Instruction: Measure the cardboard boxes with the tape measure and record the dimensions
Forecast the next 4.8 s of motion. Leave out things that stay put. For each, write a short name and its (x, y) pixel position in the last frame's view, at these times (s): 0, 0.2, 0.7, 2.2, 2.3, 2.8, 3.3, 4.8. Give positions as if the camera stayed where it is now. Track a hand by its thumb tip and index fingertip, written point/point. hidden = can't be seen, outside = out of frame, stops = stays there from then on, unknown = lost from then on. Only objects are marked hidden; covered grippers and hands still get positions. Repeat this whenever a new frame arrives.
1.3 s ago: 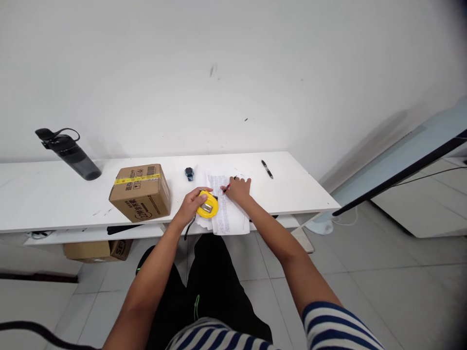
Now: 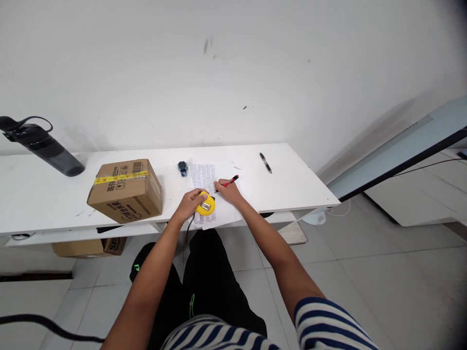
yellow tape measure: (206, 204) (206, 204) (206, 204) (206, 204) (206, 203) (207, 205) (163, 202) (149, 188)
red pen: (228, 183) (228, 183) (228, 182) (229, 182) (229, 182) (213, 181) (207, 170) (207, 170)
left hand: (207, 196)/(208, 196) (208, 196)/(208, 196) (208, 195)/(208, 196) (207, 195)/(207, 195) (207, 195)/(207, 195) (207, 198)/(207, 194) (151, 211)/(150, 187) (99, 206)/(102, 193)
right hand: (215, 183)/(223, 190) (215, 183)/(223, 191) (216, 183)/(224, 190) (218, 183)/(226, 189) (218, 182)/(226, 189) (219, 181)/(218, 171) (186, 199)/(178, 176) (145, 194)/(144, 173)

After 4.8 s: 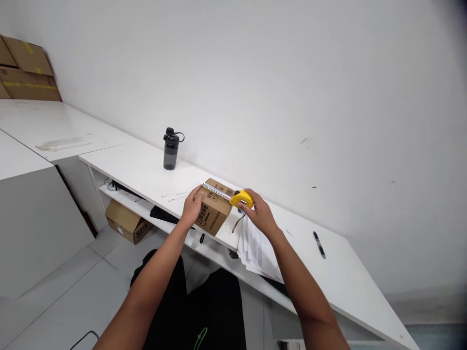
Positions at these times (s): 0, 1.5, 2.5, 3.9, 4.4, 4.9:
yellow tape measure: (242, 200) (233, 194) (253, 221) (266, 219) (245, 185) (211, 189)
left hand: (201, 193)/(202, 186) (201, 192)/(202, 185) (215, 198)/(204, 183) (271, 233)/(257, 209) (221, 199)/(196, 182) unknown
right hand: (239, 203)/(242, 190) (229, 195)/(235, 186) (254, 223)/(261, 216) (272, 236)/(265, 209) (248, 186)/(249, 175) (212, 190)/(208, 177)

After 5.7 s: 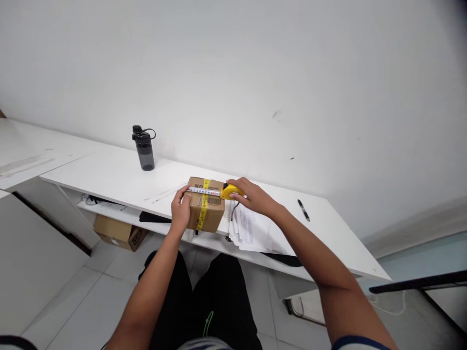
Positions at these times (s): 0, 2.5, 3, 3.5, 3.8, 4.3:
yellow tape measure: (231, 192) (222, 186) (189, 179) (198, 189) (223, 203) (217, 198)
small cardboard box with yellow tape: (205, 204) hidden (198, 212) stops
right hand: (232, 195)/(226, 183) (227, 177)/(226, 178) (188, 180)/(187, 169) (197, 190)/(194, 181) (220, 205)/(217, 194) (214, 199)/(212, 188)

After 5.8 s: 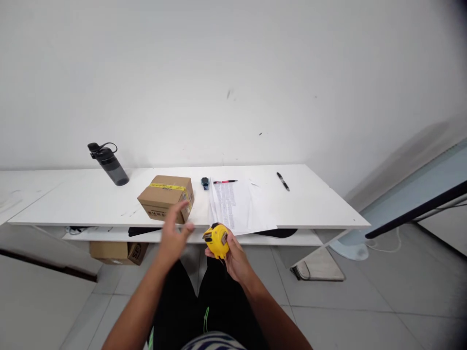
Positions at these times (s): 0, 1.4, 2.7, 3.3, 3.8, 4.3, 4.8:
yellow tape measure: (217, 240) (208, 206) stops
red pen: (225, 181) (229, 193) (250, 198) stops
left hand: (187, 218)/(184, 200) (215, 206)/(209, 197) (219, 210)/(210, 199) (222, 209)/(212, 197) (223, 212)/(212, 199) (223, 211)/(213, 199) (222, 212)/(209, 196)
right hand: (227, 231)/(215, 223) (242, 193)/(238, 190) (236, 195)/(241, 204) stops

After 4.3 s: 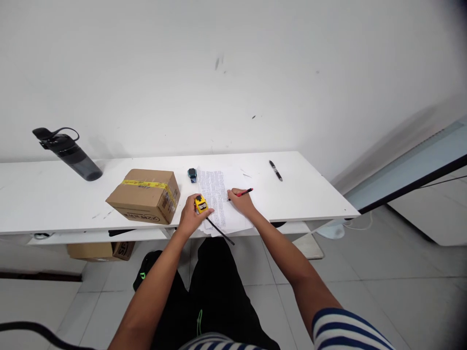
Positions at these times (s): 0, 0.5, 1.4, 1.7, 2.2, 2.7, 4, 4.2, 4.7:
yellow tape measure: (201, 205) (199, 205) (200, 213) (192, 224) (111, 188) (112, 191) (165, 192) (182, 195) (164, 190)
red pen: (242, 193) (242, 193) (218, 192) (213, 193) (200, 196) stops
left hand: (212, 210)/(201, 197) (211, 211)/(196, 193) (208, 217)/(198, 204) (205, 236)/(186, 204) (115, 207)/(110, 198) (120, 207)/(119, 196) (119, 205)/(126, 193) stops
right hand: (228, 192)/(236, 200) (230, 191)/(234, 200) (228, 191)/(229, 181) (206, 202)/(197, 192) (101, 192)/(111, 175) (108, 198)/(105, 182) (156, 199)/(157, 186) (176, 199)/(178, 185) (153, 196)/(157, 179)

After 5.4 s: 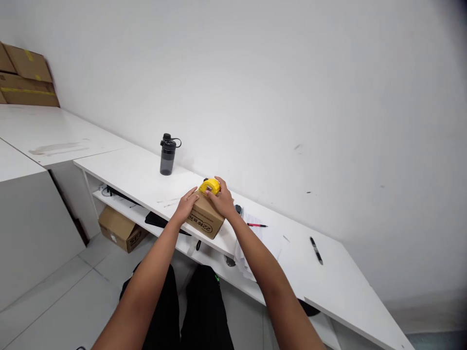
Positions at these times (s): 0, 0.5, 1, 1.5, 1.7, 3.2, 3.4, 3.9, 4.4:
yellow tape measure: (210, 187) (228, 186) (192, 184) (189, 185) (194, 187) (239, 195) (238, 191) (232, 192) (232, 196)
small cardboard box with yellow tape: (206, 214) (206, 208) (195, 211) (192, 213) (192, 213) (192, 213) (229, 216) (227, 222) (227, 222)
left hand: (198, 196)/(198, 188) (188, 198)/(193, 202) (189, 190)/(185, 180) (191, 195)/(189, 186) (190, 194)/(186, 185) (242, 216)/(242, 213) (224, 205)/(222, 191) (223, 195)/(221, 185) (225, 198)/(229, 187)
right hand: (208, 191)/(215, 177) (225, 188)/(235, 179) (193, 188)/(193, 173) (190, 189)/(188, 175) (195, 192)/(192, 178) (239, 196)/(243, 184) (237, 193)/(242, 183) (230, 194)/(234, 184) (230, 195)/(232, 186)

